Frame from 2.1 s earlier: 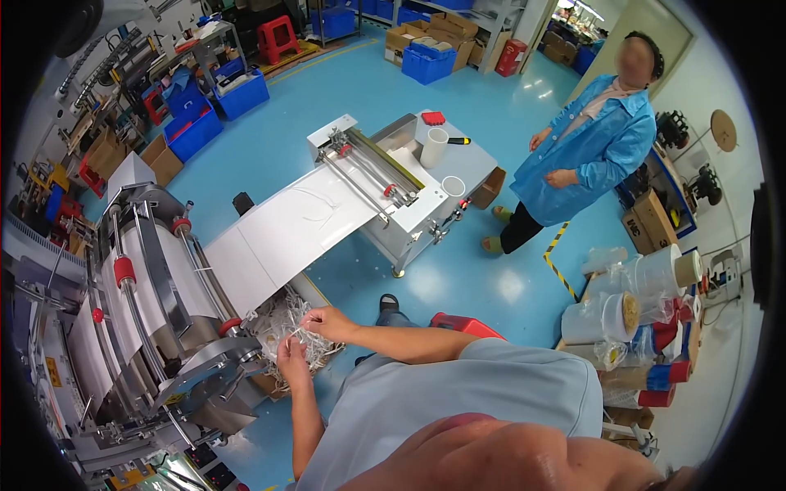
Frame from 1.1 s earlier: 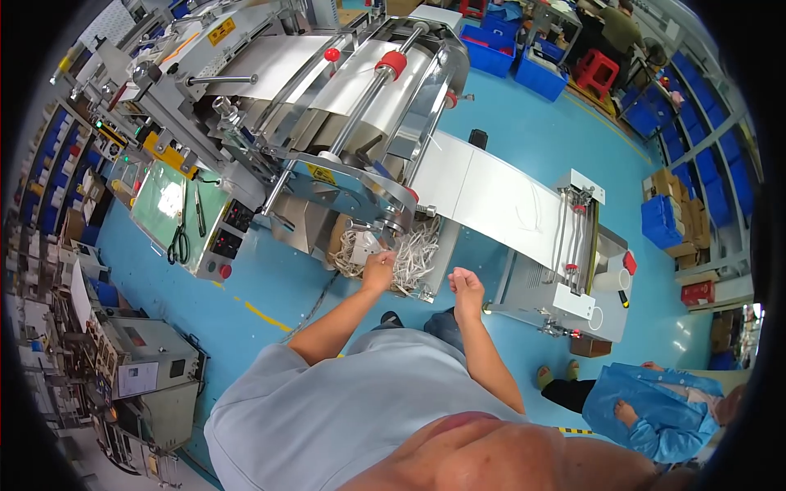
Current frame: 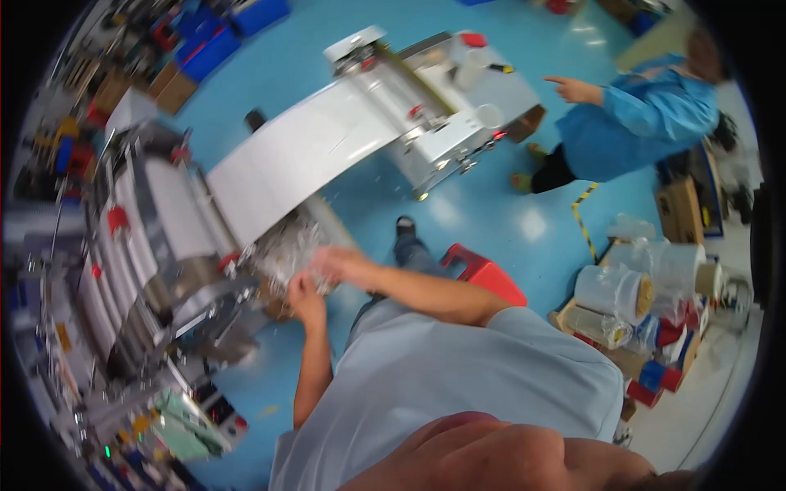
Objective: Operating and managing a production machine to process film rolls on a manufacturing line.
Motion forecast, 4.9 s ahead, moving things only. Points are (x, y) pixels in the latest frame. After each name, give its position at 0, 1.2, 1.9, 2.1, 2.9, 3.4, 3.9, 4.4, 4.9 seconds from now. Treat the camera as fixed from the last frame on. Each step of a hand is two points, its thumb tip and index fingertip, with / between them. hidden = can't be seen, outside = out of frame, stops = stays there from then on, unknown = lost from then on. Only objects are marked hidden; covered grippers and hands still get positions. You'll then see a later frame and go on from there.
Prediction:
thin white film trim strip: (202, 195) (202, 195) (195, 189) (183, 172) (172, 152) (198, 158) (206, 185) (207, 174) (191, 173)
left hand: (305, 273)/(306, 272) (290, 294)/(292, 291) (311, 297)/(314, 296) (309, 299)/(312, 297) (318, 270)/(323, 270) (321, 265)/(325, 265) (318, 261)/(323, 262) (320, 260)/(325, 262) (326, 259)/(331, 260)
right hand: (324, 254)/(314, 252) (302, 272)/(286, 258) (197, 186)/(204, 191) (190, 165)/(192, 173) (172, 155)/(174, 154) (216, 172)/(212, 164) (212, 186)/(213, 185) (219, 171)/(220, 172) (208, 202)/(199, 182)

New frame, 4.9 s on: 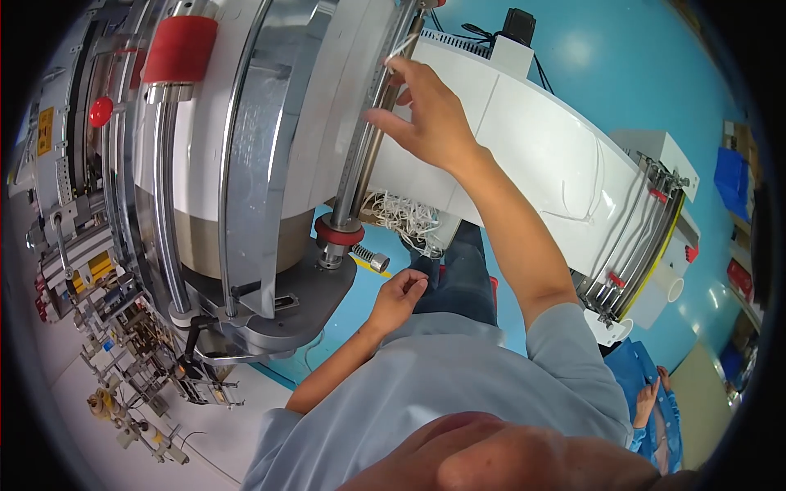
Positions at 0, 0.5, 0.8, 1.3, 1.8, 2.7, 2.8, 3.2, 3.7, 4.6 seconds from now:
thin white film trim strip: (400, 50) (403, 37) (408, 25) (432, 17) (398, 29) (388, 211) (380, 257) (388, 255) (363, 236) (359, 231)
left hand: (423, 283)/(424, 281) (373, 270)/(378, 273) (374, 275)/(380, 277) (371, 276)/(375, 276) (374, 275)/(378, 276) (371, 259)/(381, 259) (366, 251)/(383, 250) (377, 250)/(380, 252) (369, 231)/(371, 225) (369, 230)/(370, 224)
right hand: (379, 114)/(396, 70) (379, 62)/(402, 50) (384, 66)/(402, 48) (419, 25)/(417, 31) (390, 48)/(391, 39) (393, 203)/(397, 222) (384, 245)/(393, 266) (394, 247)/(390, 252) (541, 318)/(541, 309) (465, 257)/(460, 249)

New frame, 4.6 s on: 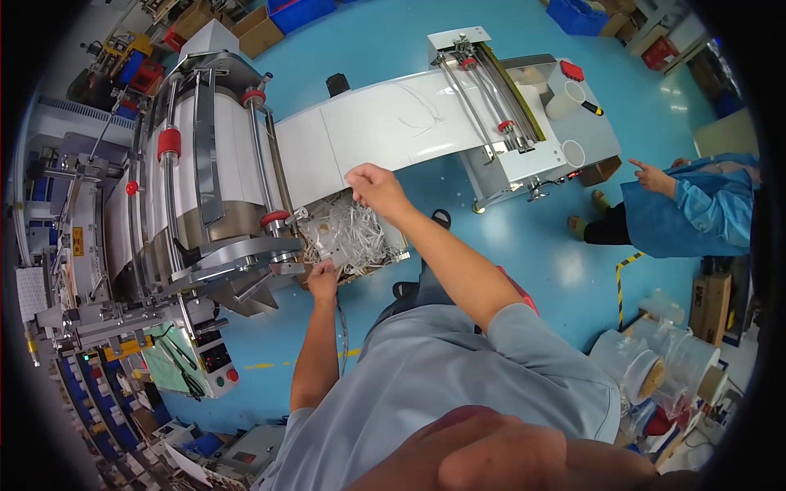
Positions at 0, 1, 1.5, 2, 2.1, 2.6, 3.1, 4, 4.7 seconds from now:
thin white film trim strip: (324, 261) (321, 257) (319, 255) (336, 258) (339, 252) (339, 236) (321, 245) (324, 252) (320, 246)
left hand: (333, 259)/(333, 258) (326, 244)/(324, 247) (325, 252)/(325, 259) (333, 255)/(329, 258) (334, 249)/(332, 251) (335, 238)/(347, 241) (323, 237)/(335, 248) (326, 246)/(339, 251) (323, 247)/(331, 249)
right hand: (354, 179)/(353, 182) (518, 193)/(513, 189) (352, 254)/(348, 241) (349, 257)/(347, 256) (347, 254)/(345, 254) (344, 236)/(337, 236) (330, 249)/(324, 238) (326, 268)/(322, 251) (327, 257)/(318, 249)

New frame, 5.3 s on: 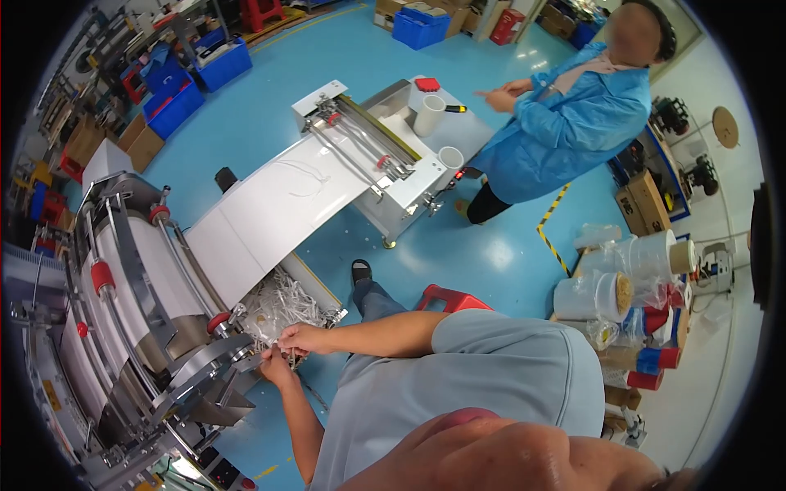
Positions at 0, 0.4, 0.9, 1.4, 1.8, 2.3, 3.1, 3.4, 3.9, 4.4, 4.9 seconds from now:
left hand: (275, 345)/(275, 346) (268, 347)/(277, 350) (280, 344)/(284, 341) (284, 343)/(282, 344) (277, 348)/(277, 345) (269, 343)/(276, 346) (278, 342)/(280, 344) (295, 337)/(297, 343) (308, 326)/(305, 335) (325, 325)/(323, 334) (333, 329)/(331, 338)
right hand: (279, 344)/(280, 348) (282, 345)/(284, 348) (287, 345)/(281, 340) (287, 339)/(284, 335) (295, 343)/(292, 340) (316, 319)/(314, 320) (446, 247)/(446, 249) (457, 212)/(455, 215) (437, 210)/(438, 204) (469, 222)/(471, 217) (463, 221)/(462, 219)

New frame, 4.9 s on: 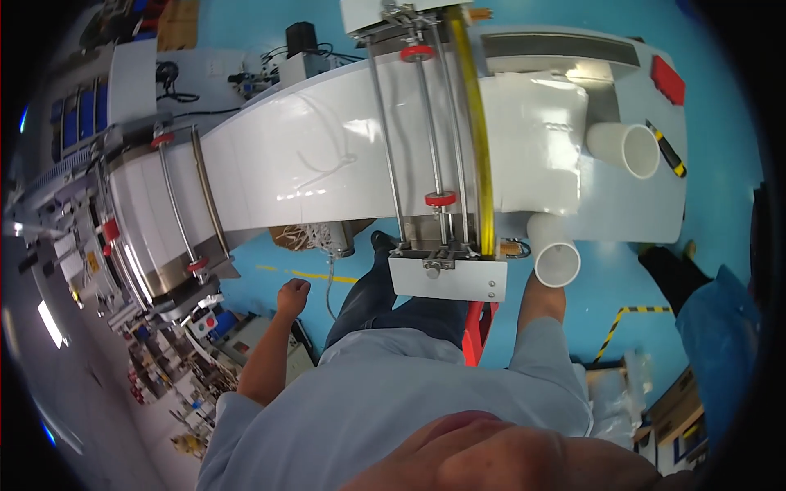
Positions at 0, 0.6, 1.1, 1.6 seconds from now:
left hand: (306, 284)/(305, 285) (312, 293)/(311, 294) (281, 302)/(282, 299) (206, 326)/(205, 319)
right hand: (547, 261)/(553, 253) (549, 243)/(551, 235) (461, 292)/(463, 286) (181, 237)/(177, 228)

